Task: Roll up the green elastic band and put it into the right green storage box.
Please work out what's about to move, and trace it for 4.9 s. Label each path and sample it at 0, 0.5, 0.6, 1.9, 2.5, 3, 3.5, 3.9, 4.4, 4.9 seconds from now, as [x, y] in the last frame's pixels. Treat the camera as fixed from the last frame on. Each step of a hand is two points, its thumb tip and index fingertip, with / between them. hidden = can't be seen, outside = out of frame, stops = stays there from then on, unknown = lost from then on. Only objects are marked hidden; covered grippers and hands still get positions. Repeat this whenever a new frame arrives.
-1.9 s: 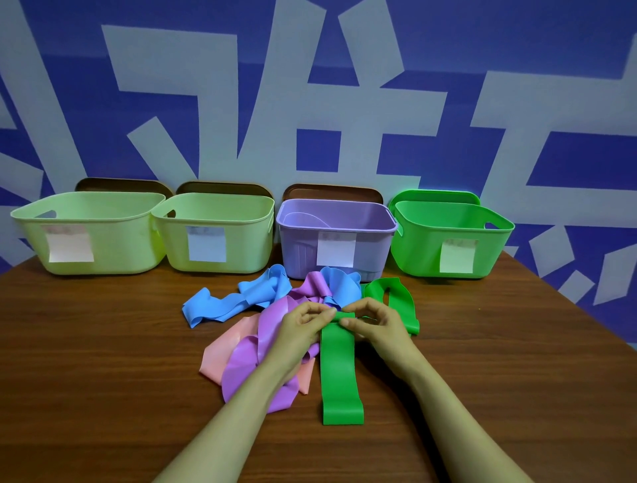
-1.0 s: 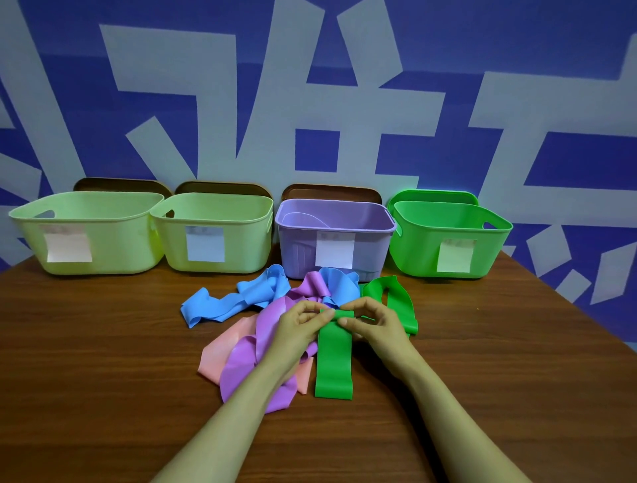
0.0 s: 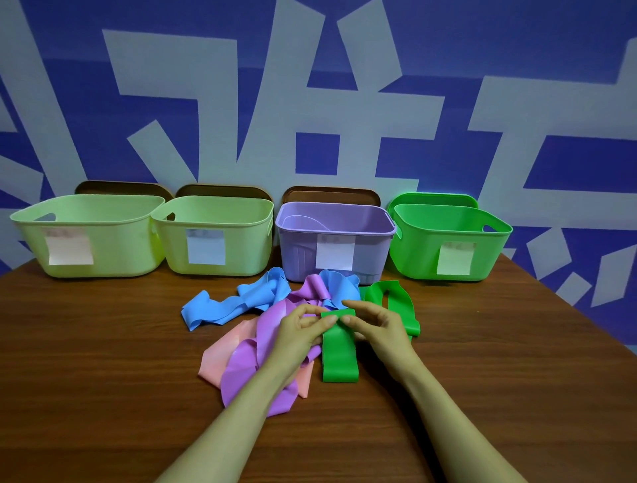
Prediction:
green elastic band: [339, 346] [333, 341] [334, 341] [338, 344] [337, 344] [339, 337] [339, 326] [338, 324] [336, 323] [341, 314]
right hand: [341, 319]/[341, 304] [343, 312]/[336, 306] [344, 312]/[336, 307] [341, 324]/[341, 311] [340, 319]/[338, 317] [341, 332]/[343, 316] [347, 311]/[344, 315] [342, 324]/[342, 311] [343, 311]/[341, 321] [345, 322]/[343, 304]

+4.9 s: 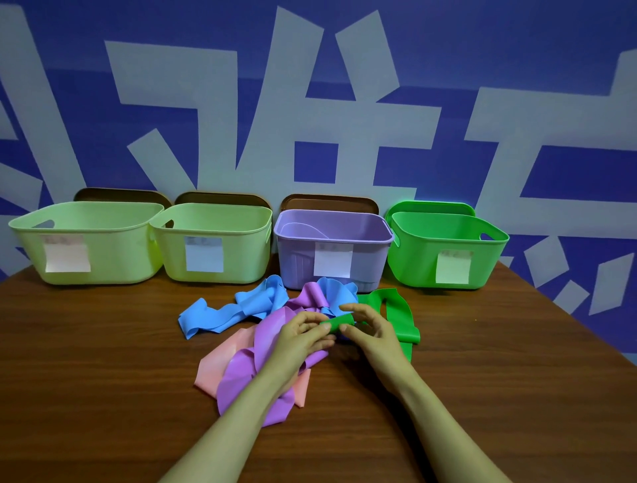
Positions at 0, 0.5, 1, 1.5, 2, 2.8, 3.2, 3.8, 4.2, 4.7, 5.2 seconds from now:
green elastic band: [339, 323] [342, 324] [363, 223] [416, 167] [424, 228] [427, 260] [429, 219] hidden hidden hidden hidden
green elastic band: [397, 316] [397, 316] [397, 316] [397, 316] [397, 316] [397, 316] [397, 316] [397, 316] [397, 316] [374, 363] [383, 377]
left hand: [328, 325]/[329, 319] [334, 334]/[338, 324] [355, 238]/[356, 223] [406, 179]/[407, 180] [410, 223]/[413, 231] [413, 243]/[412, 249] [418, 200]/[415, 208] [315, 292]/[327, 266] [322, 346]/[316, 319] [372, 390]/[370, 352] [379, 309]/[370, 306]
right hand: [343, 331]/[341, 313] [342, 333]/[347, 313] [362, 230]/[366, 221] [412, 167]/[421, 162] [422, 229]/[428, 224] [423, 259]/[431, 255] [431, 195]/[430, 200] [361, 278]/[365, 263] [347, 335]/[363, 303] [386, 361]/[384, 360] [428, 270]/[427, 237]

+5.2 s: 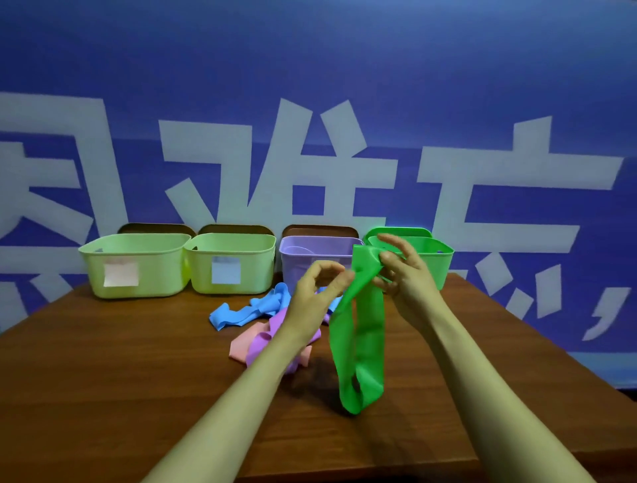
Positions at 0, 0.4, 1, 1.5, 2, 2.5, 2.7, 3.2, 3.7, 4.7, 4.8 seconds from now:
green elastic band: [359, 329] [361, 313] [347, 323] [317, 319] [344, 298] [360, 263] [360, 286] [355, 376] [351, 393] [380, 316] [382, 321]
left hand: [351, 275]/[346, 273] [356, 259]/[363, 256] [323, 258]/[321, 259] [326, 259]/[326, 250] [352, 250]/[352, 238] [370, 310]/[359, 291] [367, 273]/[368, 263] [356, 299]/[347, 300] [340, 322]/[335, 317] [385, 308]/[392, 296] [385, 303]/[393, 291]
right hand: [378, 256]/[375, 237] [363, 247]/[365, 250] [331, 244]/[340, 256] [331, 255]/[338, 259] [346, 227]/[343, 217] [377, 207]/[375, 200] [375, 216]/[373, 210] [351, 286]/[351, 280] [351, 316]/[351, 308] [381, 230]/[384, 227] [382, 225]/[382, 221]

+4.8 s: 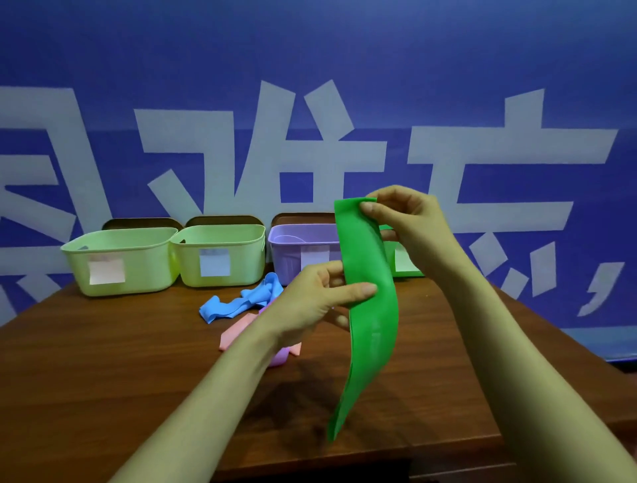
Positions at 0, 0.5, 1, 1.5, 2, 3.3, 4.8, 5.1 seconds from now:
green elastic band: [369, 307] [349, 392] [349, 380] [348, 372] [348, 372] [347, 370] stops
left hand: [368, 289]/[377, 276] [342, 357]/[344, 358] [336, 311]/[328, 309] [336, 308]/[337, 305] [335, 299]/[338, 304] [334, 308]/[332, 304] stops
right hand: [363, 208]/[363, 204] [337, 308]/[339, 307] [340, 307]/[340, 306] [343, 307]/[340, 302] [343, 306]/[338, 304] [339, 304]/[338, 299] [341, 310]/[342, 306] [340, 303]/[339, 301]

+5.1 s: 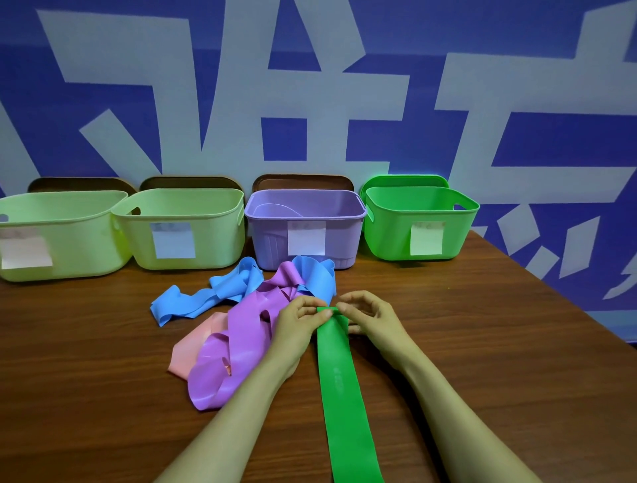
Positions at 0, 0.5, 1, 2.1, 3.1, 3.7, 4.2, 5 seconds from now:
green elastic band: [342, 394] [342, 394] [340, 394] [340, 381] [340, 361] [339, 350] [340, 344] [338, 334]

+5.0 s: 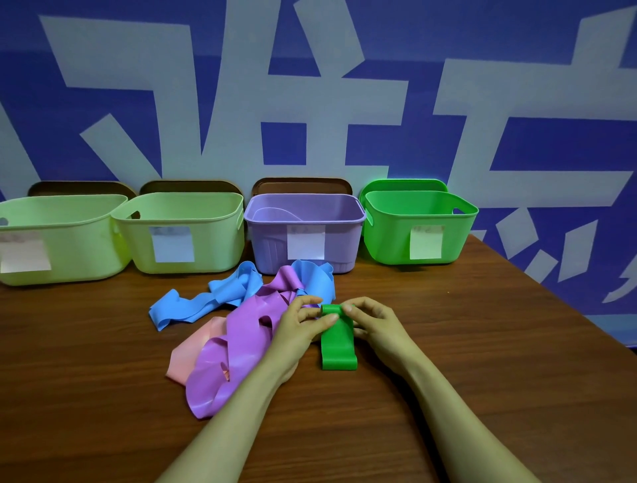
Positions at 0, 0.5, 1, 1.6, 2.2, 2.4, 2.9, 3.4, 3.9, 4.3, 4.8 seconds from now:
green elastic band: [337, 338] [340, 335] [334, 327] [337, 319] [332, 315] [334, 313] [342, 320] [361, 222] [391, 140] [408, 204] [409, 238]
left hand: [336, 316]/[327, 303] [341, 323]/[331, 312] [333, 315]/[327, 303] [336, 307]/[336, 306] [331, 318]/[331, 303] [334, 321]/[331, 304] [339, 332]/[335, 314] [358, 235]/[349, 218] [389, 148]/[386, 139] [397, 194]/[395, 200] [391, 219]/[392, 210]
right hand: [343, 305]/[337, 308] [341, 312]/[338, 301] [341, 303]/[335, 303] [341, 317]/[339, 303] [340, 307]/[336, 304] [339, 312]/[342, 296] [343, 324]/[348, 310] [362, 229]/[366, 214] [390, 140]/[395, 136] [405, 204]/[412, 200] [403, 238]/[412, 237]

